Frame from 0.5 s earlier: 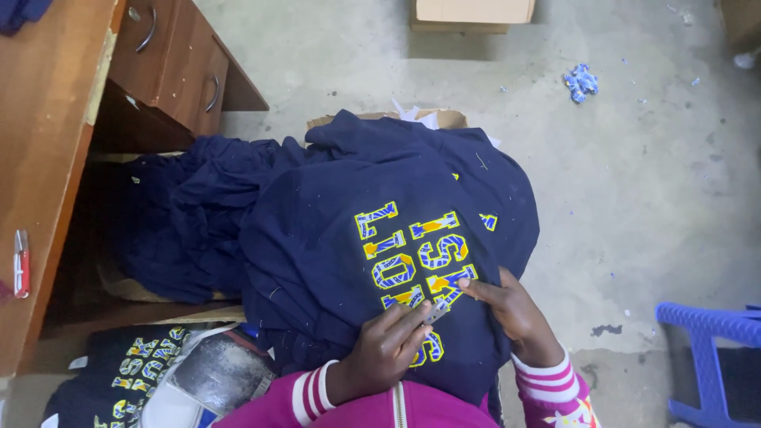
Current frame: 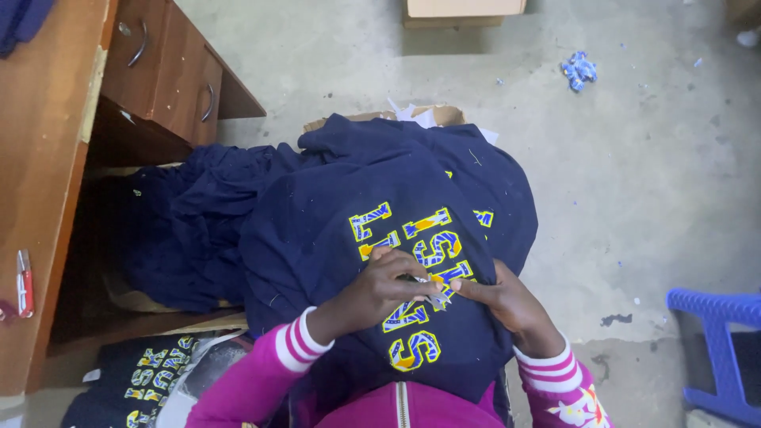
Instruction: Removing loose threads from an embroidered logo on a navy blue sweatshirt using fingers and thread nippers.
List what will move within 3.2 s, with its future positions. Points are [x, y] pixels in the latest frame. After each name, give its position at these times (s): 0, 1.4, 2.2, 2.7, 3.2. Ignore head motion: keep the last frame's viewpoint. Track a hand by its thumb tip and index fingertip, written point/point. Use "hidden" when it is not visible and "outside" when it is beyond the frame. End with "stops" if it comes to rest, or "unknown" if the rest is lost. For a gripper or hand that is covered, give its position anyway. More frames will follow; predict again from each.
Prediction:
navy sweatshirt with embroidered logo: [392, 271] [391, 267] [389, 254] [403, 250] [397, 249]
metal thread nippers: [433, 295] [429, 291] [376, 301] [378, 274] [388, 294]
left hand: [425, 295]/[438, 289] [423, 286]/[435, 286] [374, 315]/[376, 293] [383, 289]/[374, 268] [392, 309]/[382, 288]
right hand: [438, 279]/[439, 269] [443, 269]/[443, 265] [462, 277]/[459, 243] [448, 271]/[440, 248] [440, 295]/[446, 267]

